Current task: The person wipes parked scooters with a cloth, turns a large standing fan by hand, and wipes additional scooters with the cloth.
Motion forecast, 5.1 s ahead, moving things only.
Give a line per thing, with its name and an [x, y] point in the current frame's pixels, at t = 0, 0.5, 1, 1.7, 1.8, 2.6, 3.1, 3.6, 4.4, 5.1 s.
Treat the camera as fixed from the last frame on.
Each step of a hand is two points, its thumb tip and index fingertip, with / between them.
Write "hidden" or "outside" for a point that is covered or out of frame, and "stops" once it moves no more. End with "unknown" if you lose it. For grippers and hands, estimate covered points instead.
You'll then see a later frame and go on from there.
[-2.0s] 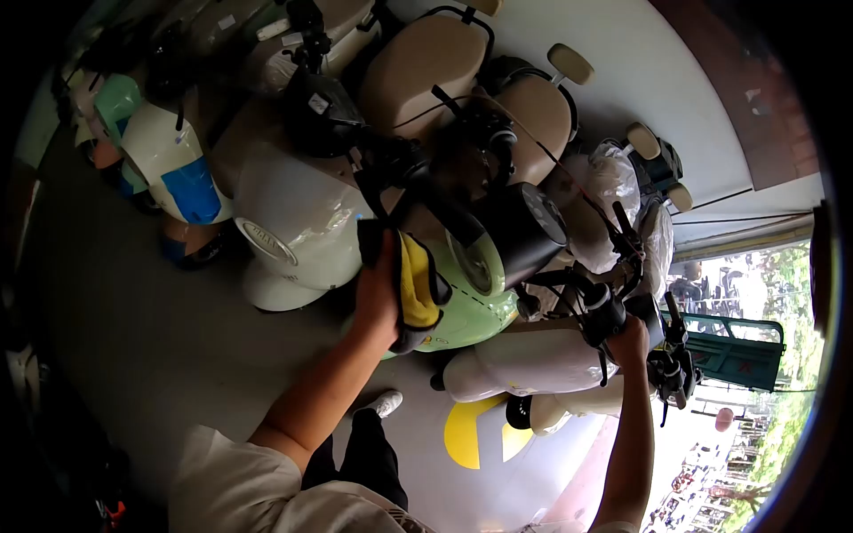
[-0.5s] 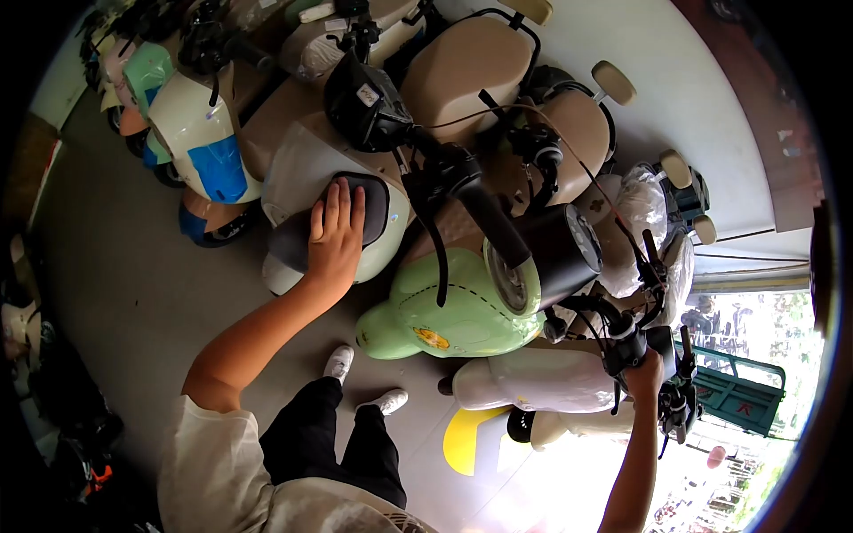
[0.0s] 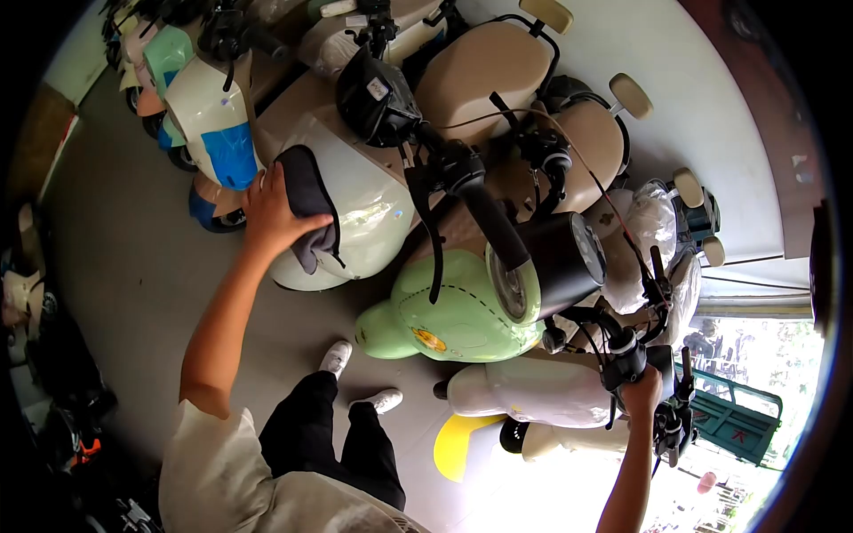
gray and yellow cleaning cloth: [307, 207] [325, 202] [326, 207] [288, 215] [288, 212] [293, 211] [310, 188] [337, 189] [293, 199] [286, 197]
left hand: [324, 219]/[277, 163] [350, 218]/[305, 158] [371, 236]/[342, 174] [268, 180]/[259, 188] [273, 184]/[269, 183] [279, 180]/[281, 171] [323, 189]/[300, 150] [359, 220]/[359, 170] [293, 172]/[277, 153] [299, 203]/[281, 153]

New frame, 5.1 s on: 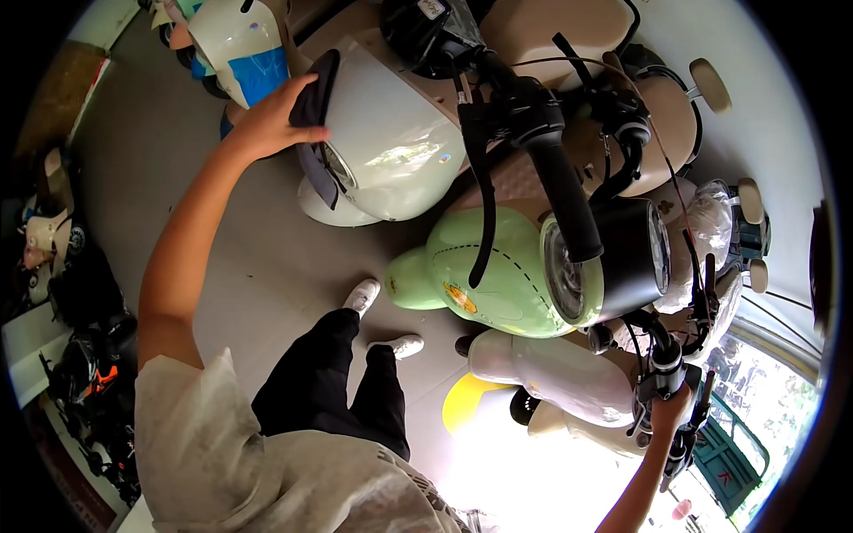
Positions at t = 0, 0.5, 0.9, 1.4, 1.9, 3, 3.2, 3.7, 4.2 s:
gray and yellow cleaning cloth: [313, 127] [312, 120] [313, 122] [348, 126] [354, 120] [353, 110] [327, 98] [315, 133] [345, 161]
left hand: [327, 134]/[311, 77] [304, 133]/[315, 76] [312, 137]/[315, 76] [366, 138]/[330, 70] [384, 147]/[347, 67] [390, 61]/[346, 32] [365, 38]/[357, 37] [304, 82]/[329, 83] [313, 148]/[317, 132]
right hand: [658, 393]/[675, 378] [659, 393]/[675, 378] [660, 394]/[676, 379] [661, 395]/[677, 381] [660, 395]/[676, 379] [662, 390]/[680, 379] [662, 391]/[680, 380] [664, 388]/[682, 376] [671, 380]/[687, 365]

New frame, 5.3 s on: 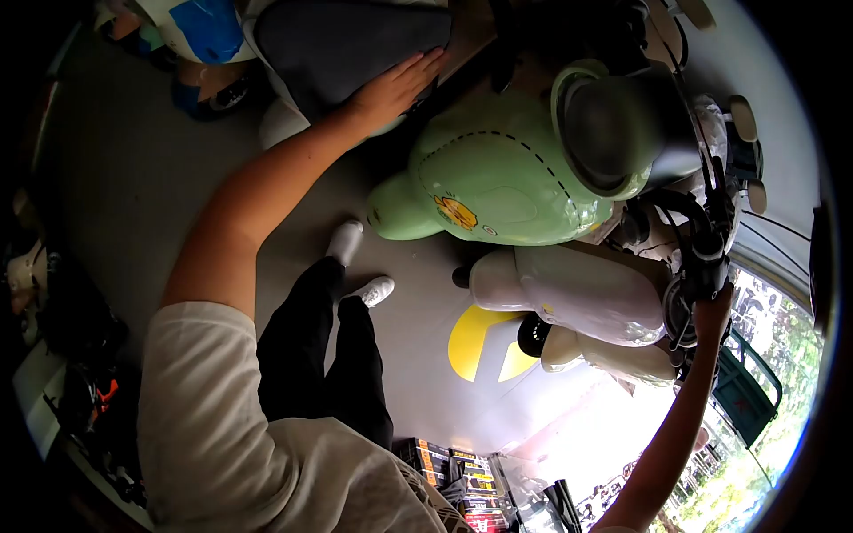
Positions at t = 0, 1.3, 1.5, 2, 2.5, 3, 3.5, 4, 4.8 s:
gray and yellow cleaning cloth: [340, 51] [346, 113] [328, 118] [282, 101] [287, 110] [324, 132] [291, 140] [201, 169] hidden
left hand: [414, 87]/[437, 58] [340, 93]/[288, 87] [308, 96]/[279, 81] [264, 27]/[275, 22] [259, 49]/[270, 45] [282, 97]/[301, 86] [256, 119]/[283, 107] [184, 151]/[202, 144] unknown
right hand: [703, 288]/[714, 276] [703, 300]/[717, 287] [705, 301]/[718, 290] [706, 302]/[719, 294] [710, 306]/[724, 299] [713, 308]/[727, 300] [717, 288]/[736, 276] [671, 77]/[705, 49] unknown

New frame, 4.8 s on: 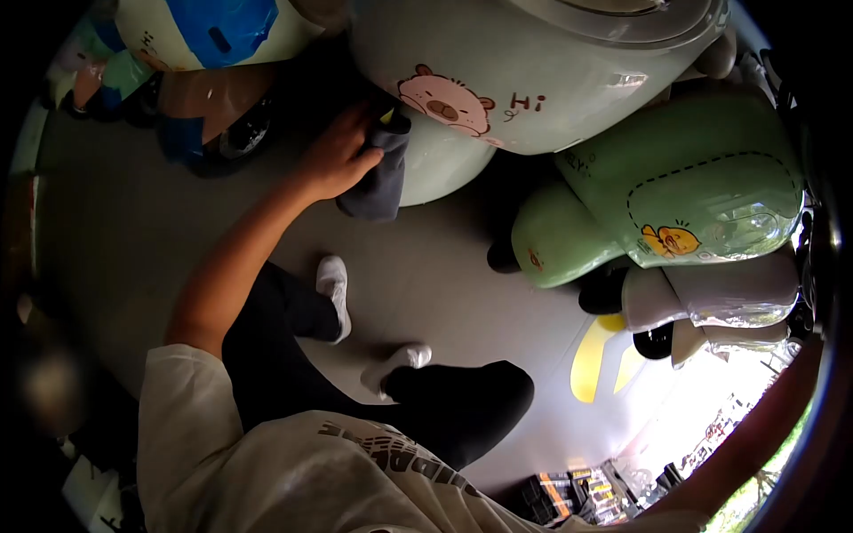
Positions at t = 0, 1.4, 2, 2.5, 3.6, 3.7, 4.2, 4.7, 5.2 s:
gray and yellow cleaning cloth: hidden [405, 176] [420, 178] [378, 157] [426, 176] [432, 172] [514, 253] [575, 334] [571, 258]

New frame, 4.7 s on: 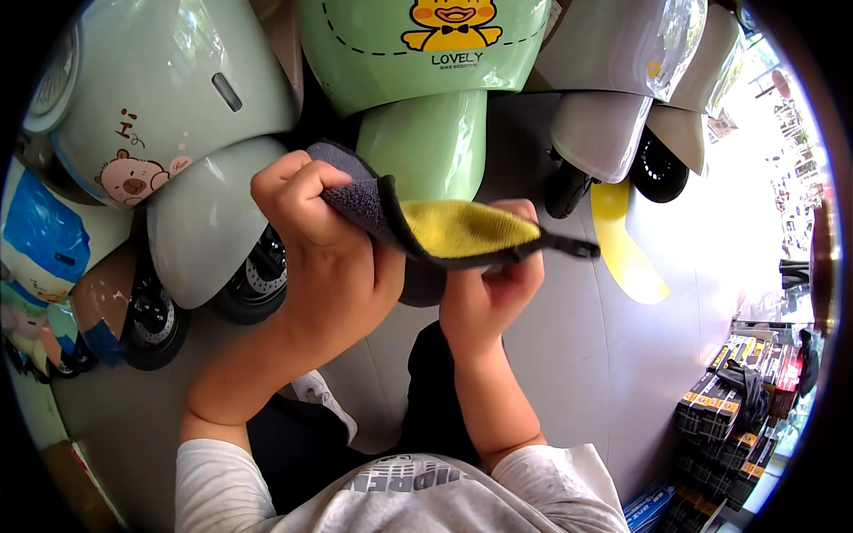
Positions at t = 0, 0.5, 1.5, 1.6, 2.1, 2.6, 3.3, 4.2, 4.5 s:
gray and yellow cleaning cloth: [420, 229] [414, 167] [413, 166] [412, 168] [412, 173] [390, 183] [433, 185] [369, 103] [370, 104]
left hand: [389, 216]/[360, 164] [428, 212]/[405, 163] [418, 172]/[372, 116] [420, 177]/[382, 123] [419, 174]/[397, 117] [365, 174]/[354, 148] [444, 188]/[441, 145] [346, 74]/[310, 57] [338, 63]/[324, 49]
right hand: [452, 221]/[466, 213] [471, 155]/[499, 152] [427, 144]/[478, 114] [432, 146]/[481, 120] [442, 158]/[479, 146] [366, 183]/[376, 142] [469, 161]/[476, 144] [357, 83]/[347, 33] [328, 81]/[296, 56]

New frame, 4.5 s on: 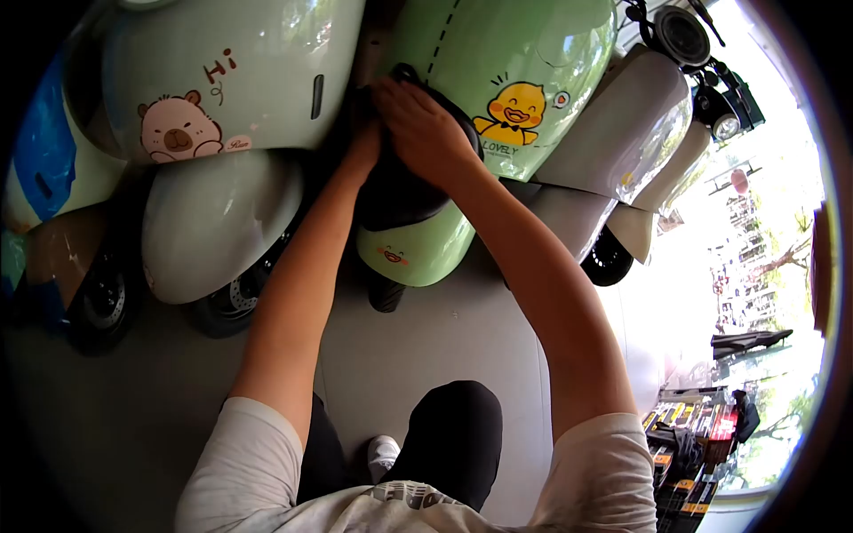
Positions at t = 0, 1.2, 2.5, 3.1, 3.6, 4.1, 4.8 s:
gray and yellow cleaning cloth: [411, 160] [533, 176] [448, 98] [365, 107] [355, 230] [361, 272] [391, 231]
left hand: [387, 111]/[375, 92] [465, 172]/[477, 143] [167, 47]/[114, 42] [168, 48]/[114, 43] [348, 206]/[331, 170] [328, 146]/[328, 135] [133, 58]/[102, 53]
right hand: [398, 130]/[381, 95] [559, 134]/[529, 126] [439, 11]/outside [344, 67]/[358, 62] [331, 174]/[348, 170] [345, 273]/[343, 239] [359, 132]/[373, 122]

